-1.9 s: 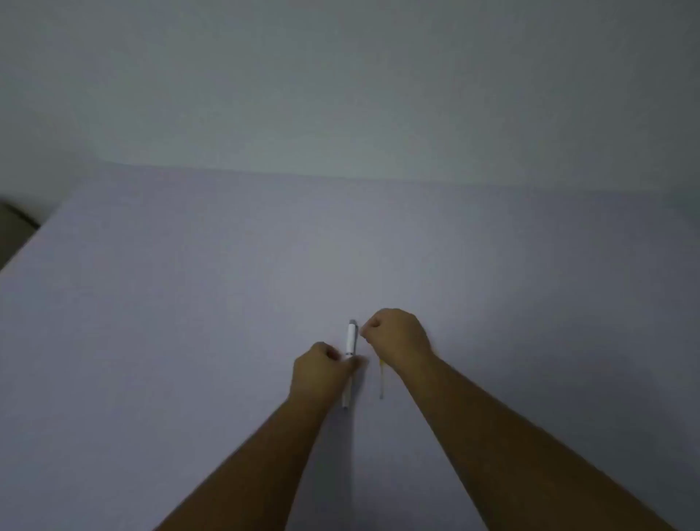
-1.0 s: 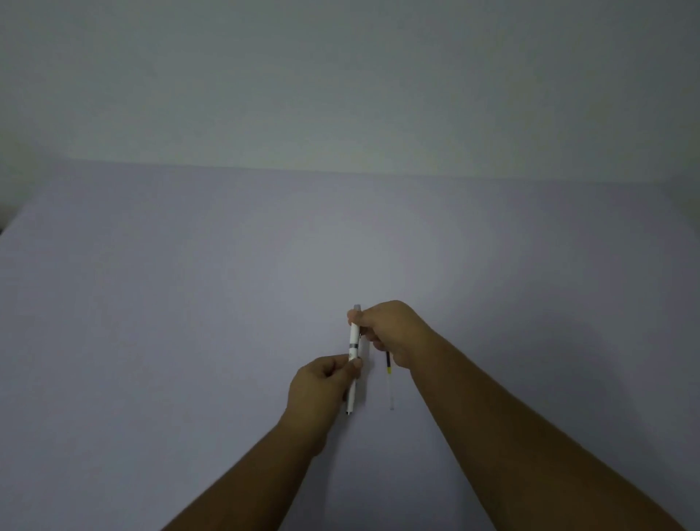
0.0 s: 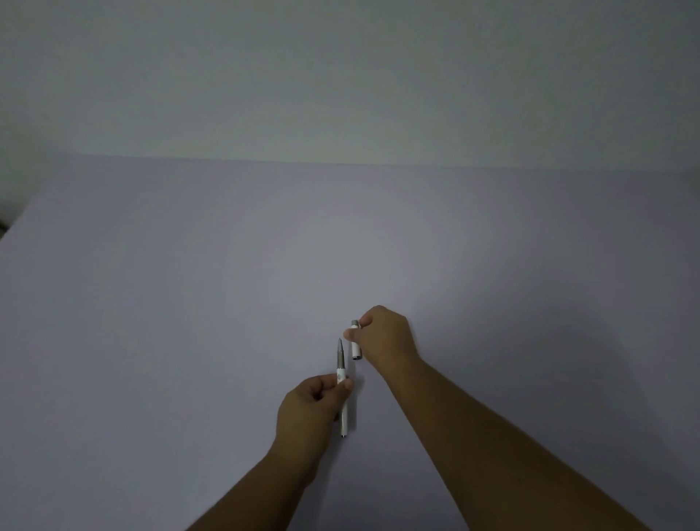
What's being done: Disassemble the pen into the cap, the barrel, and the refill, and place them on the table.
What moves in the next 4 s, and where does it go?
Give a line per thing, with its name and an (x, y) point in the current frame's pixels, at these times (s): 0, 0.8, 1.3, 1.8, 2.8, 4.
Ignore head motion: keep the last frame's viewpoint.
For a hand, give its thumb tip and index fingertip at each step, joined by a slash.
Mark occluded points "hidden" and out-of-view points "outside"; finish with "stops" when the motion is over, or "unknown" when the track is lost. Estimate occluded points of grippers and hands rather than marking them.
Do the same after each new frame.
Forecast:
white pen barrel: (343, 403) (348, 389) (366, 386) (370, 364) (386, 368) (393, 376)
silver pen tip section: (340, 354) (347, 336) (378, 326) (381, 310) (391, 309) (398, 316)
left hand: (346, 375)/(352, 382) (351, 361)/(354, 363) (373, 356)/(385, 364) (376, 355)/(386, 363) (388, 358)/(410, 362) (397, 366)/(417, 371)
right hand: (345, 330)/(359, 327) (327, 330)/(354, 347) (362, 328)/(362, 333) (368, 316)/(368, 327) (379, 312)/(386, 315) (383, 316)/(388, 317)

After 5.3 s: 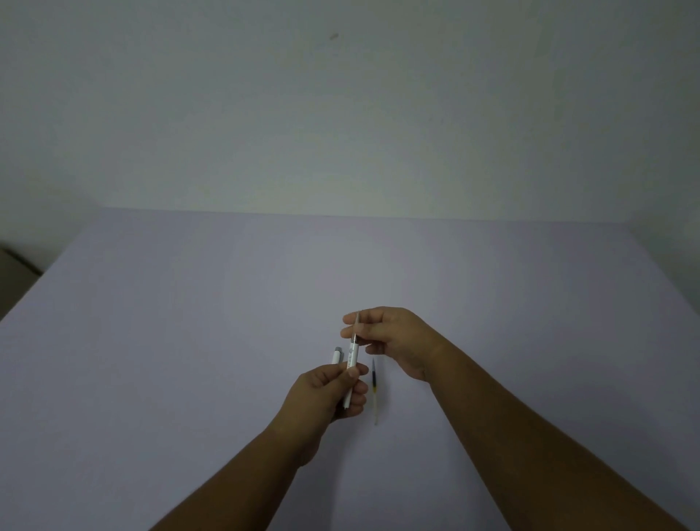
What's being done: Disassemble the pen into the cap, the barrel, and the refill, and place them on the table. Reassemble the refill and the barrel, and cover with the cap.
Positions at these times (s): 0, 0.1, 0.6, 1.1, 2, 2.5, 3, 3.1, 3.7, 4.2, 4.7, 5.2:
white pen barrel: (351, 376) (351, 375) (351, 377) (349, 380) (320, 383) (318, 383) (322, 385) (321, 383) (331, 394) (322, 392) (326, 390) (331, 389)
silver pen tip section: (357, 327) (359, 327) (358, 328) (356, 328) (352, 357) stops
white refill with black tip: hidden hidden hidden hidden (321, 340) (320, 341) (324, 344) (322, 342) (353, 298) (365, 368) (357, 369) (355, 372)
left hand: (352, 367)/(369, 373) (354, 367)/(371, 372) (353, 369)/(369, 374) (351, 371)/(367, 376) (322, 376)/(337, 377) (321, 378)/(334, 379) (324, 379)/(338, 381) (325, 377)/(338, 378) (333, 388)/(348, 390) (324, 389)/(337, 389) (329, 386)/(340, 386) (333, 384)/(346, 385)
right hand: (350, 327)/(343, 322) (346, 326)/(348, 327) (351, 325)/(345, 324) (352, 325)/(342, 322) (350, 351)/(353, 356) (340, 347)/(357, 356) (343, 325)/(340, 333) (340, 320)/(332, 332) (362, 271)/(364, 278) (362, 346)/(372, 359) (351, 346)/(371, 355) (366, 337)/(378, 351)

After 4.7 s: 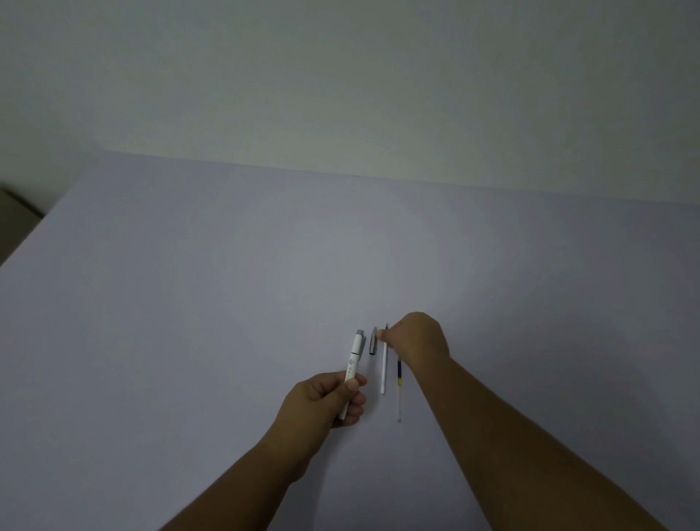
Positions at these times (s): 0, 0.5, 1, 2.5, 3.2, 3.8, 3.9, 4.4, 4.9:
white pen barrel: (349, 385) (355, 385) (359, 412) (370, 382) (360, 374) (337, 370) (337, 369) (344, 371) (356, 382)
silver pen tip section: (373, 342) (373, 342) (373, 342) (373, 342) (373, 342) (375, 342) (374, 337) (361, 298) (370, 315)
white refill with black tip: (384, 360) (381, 364) (381, 364) (381, 364) (381, 364) (386, 370) (391, 379) hidden hidden
clear refill with dark ink and yellow band: (399, 383) (399, 383) (399, 384) (385, 336) (365, 342) (337, 334) (337, 333) (348, 334) (362, 345)
left hand: (352, 381)/(365, 382) (357, 380)/(372, 381) (369, 400)/(373, 402) (379, 374)/(378, 373) (369, 367)/(373, 367) (345, 365)/(347, 357) (345, 365)/(349, 358) (350, 364)/(351, 357) (362, 376)/(364, 370)
right hand: (375, 330)/(398, 343) (394, 322)/(406, 338) (393, 379)/(406, 387) (379, 343)/(380, 339) (394, 319)/(383, 322) (371, 326)/(377, 322) (371, 328)/(378, 327) (366, 283)/(364, 289) (369, 301)/(368, 303)

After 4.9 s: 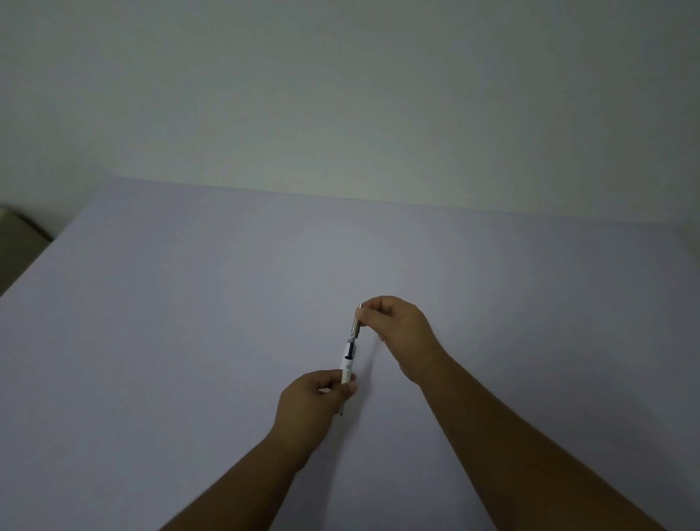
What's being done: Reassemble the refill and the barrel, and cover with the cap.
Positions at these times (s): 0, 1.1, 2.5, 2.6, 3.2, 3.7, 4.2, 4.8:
white pen barrel: (346, 384) (358, 392) (367, 382) (367, 383) (367, 379) (366, 379) (369, 379) (361, 370)
silver pen tip section: (358, 321) (367, 344) (376, 333) (376, 333) (377, 331) (376, 330) (377, 330) (370, 327)
left hand: (352, 378)/(354, 373) (366, 383)/(366, 383) (376, 374)/(374, 376) (377, 375)/(374, 375) (378, 372)/(375, 372) (378, 372)/(374, 373) (379, 372)/(379, 375) (370, 365)/(369, 368)
right hand: (357, 308)/(356, 310) (355, 338)/(353, 342) (365, 334)/(371, 346) (363, 332)/(374, 344) (362, 333)/(381, 345) (369, 328)/(362, 331) (363, 331)/(381, 348) (357, 326)/(357, 335)

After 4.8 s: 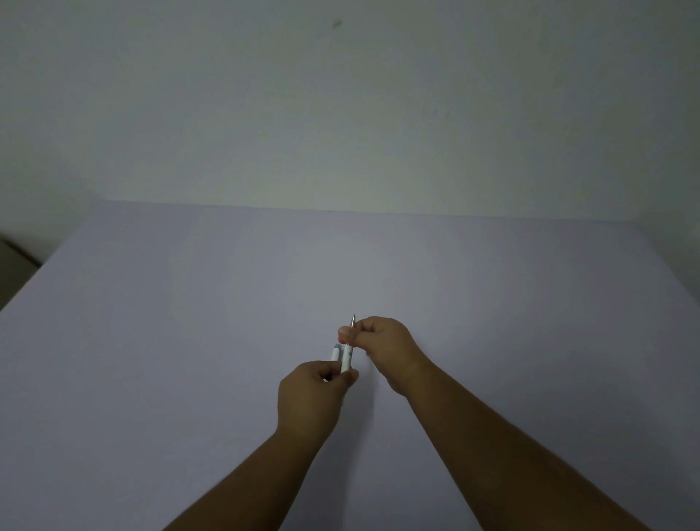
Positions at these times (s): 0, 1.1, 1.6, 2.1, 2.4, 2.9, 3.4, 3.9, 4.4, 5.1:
white pen barrel: (345, 370) (299, 379) (317, 382) (333, 386) (343, 389) (351, 384) (367, 365) (376, 370) (378, 379) (378, 381)
white pen cap: (336, 354) (334, 355) (330, 305) (339, 327) (348, 335) (358, 336) (369, 323) (374, 330) (378, 340) (379, 342)
silver pen tip section: (351, 328) (301, 340) (321, 341) (337, 352) hidden hidden hidden hidden hidden hidden
white refill with black tip: hidden (401, 356) hidden hidden hidden hidden (404, 356) (401, 355) (394, 369) (394, 370)
left hand: (352, 364)/(352, 367) (309, 370)/(310, 376) (326, 374)/(326, 379) (343, 377)/(343, 385) (351, 381)/(352, 392) (358, 373)/(357, 385) (374, 356)/(371, 357) (385, 360)/(377, 360) (385, 373)/(372, 357) (383, 368)/(367, 355)
right hand: (338, 328)/(339, 337) (330, 347)/(343, 343) (333, 304)/(328, 296) (340, 322)/(335, 316) (344, 335)/(337, 321) (353, 333)/(350, 322) (406, 337)/(405, 344) (402, 353)/(406, 357) (392, 364)/(396, 367) (390, 362)/(396, 365)

